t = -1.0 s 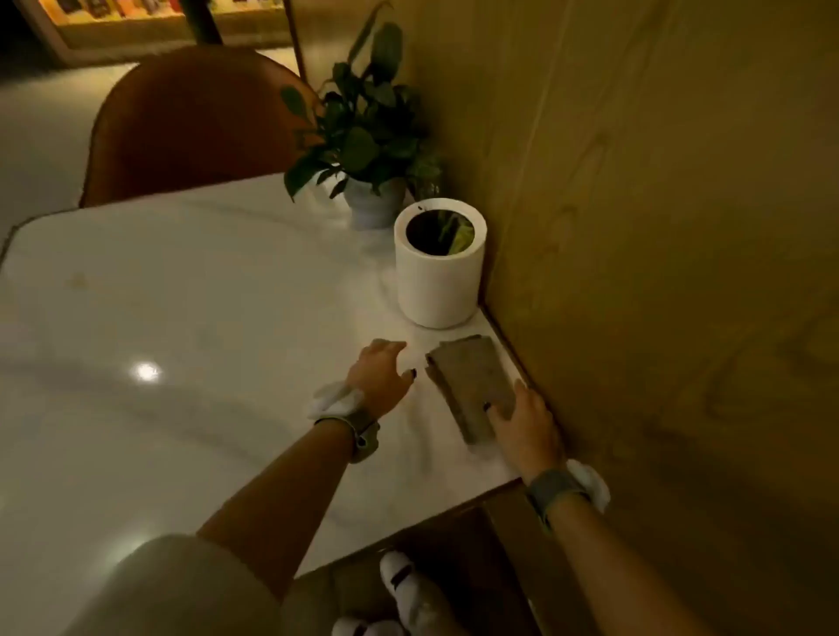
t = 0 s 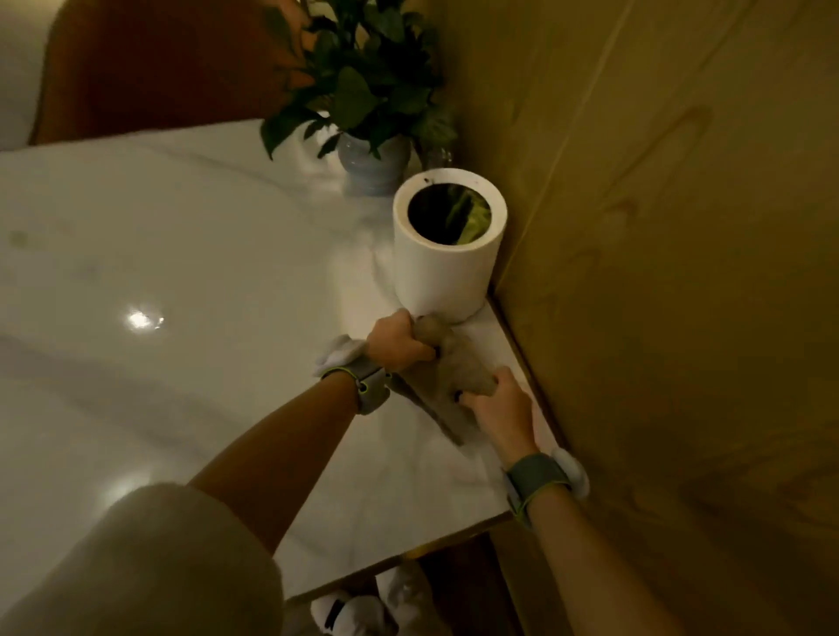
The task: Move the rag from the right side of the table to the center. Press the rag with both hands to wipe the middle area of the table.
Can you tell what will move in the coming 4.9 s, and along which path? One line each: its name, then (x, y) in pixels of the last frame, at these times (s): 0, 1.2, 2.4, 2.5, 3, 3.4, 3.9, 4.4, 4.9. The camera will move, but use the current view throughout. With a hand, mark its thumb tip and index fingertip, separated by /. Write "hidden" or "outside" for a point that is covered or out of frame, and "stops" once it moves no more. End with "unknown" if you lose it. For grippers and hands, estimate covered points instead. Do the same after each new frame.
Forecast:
folded gray-brown rag: (443, 376) (214, 388) (73, 267) (59, 256) (16, 204) (12, 192) (36, 255) (42, 296) (6, 240)
left hand: (442, 353)/(412, 331) (185, 395)/(167, 361) (50, 266)/(67, 268) (41, 254)/(55, 256) (10, 208)/(13, 191) outside/(14, 182) (42, 272)/(34, 257) (23, 293)/(42, 296) (5, 244)/(6, 230)
right hand: (461, 393)/(476, 385) (233, 371)/(229, 344) (90, 267)/(77, 244) (78, 258)/(62, 234) (23, 206)/(28, 191) (22, 199)/(42, 197) (49, 269)/(63, 266) (58, 309)/(73, 305) (13, 242)/(23, 238)

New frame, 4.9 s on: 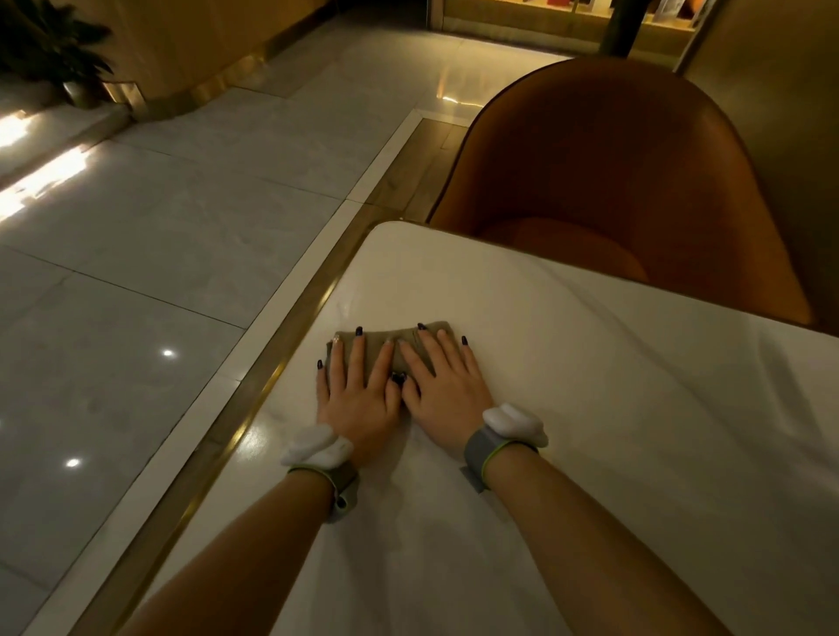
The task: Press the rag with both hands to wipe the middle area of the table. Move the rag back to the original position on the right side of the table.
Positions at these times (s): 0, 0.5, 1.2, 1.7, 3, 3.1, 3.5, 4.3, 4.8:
folded gray-brown rag: (392, 359) (423, 276) (478, 417) outside outside outside outside outside outside
left hand: (398, 376)/(388, 332) (420, 287)/(417, 258) (479, 440)/(468, 390) outside/(543, 635) outside outside outside outside outside
right hand: (404, 374)/(397, 348) (434, 288)/(431, 257) (500, 440)/(490, 393) outside outside outside outside outside outside

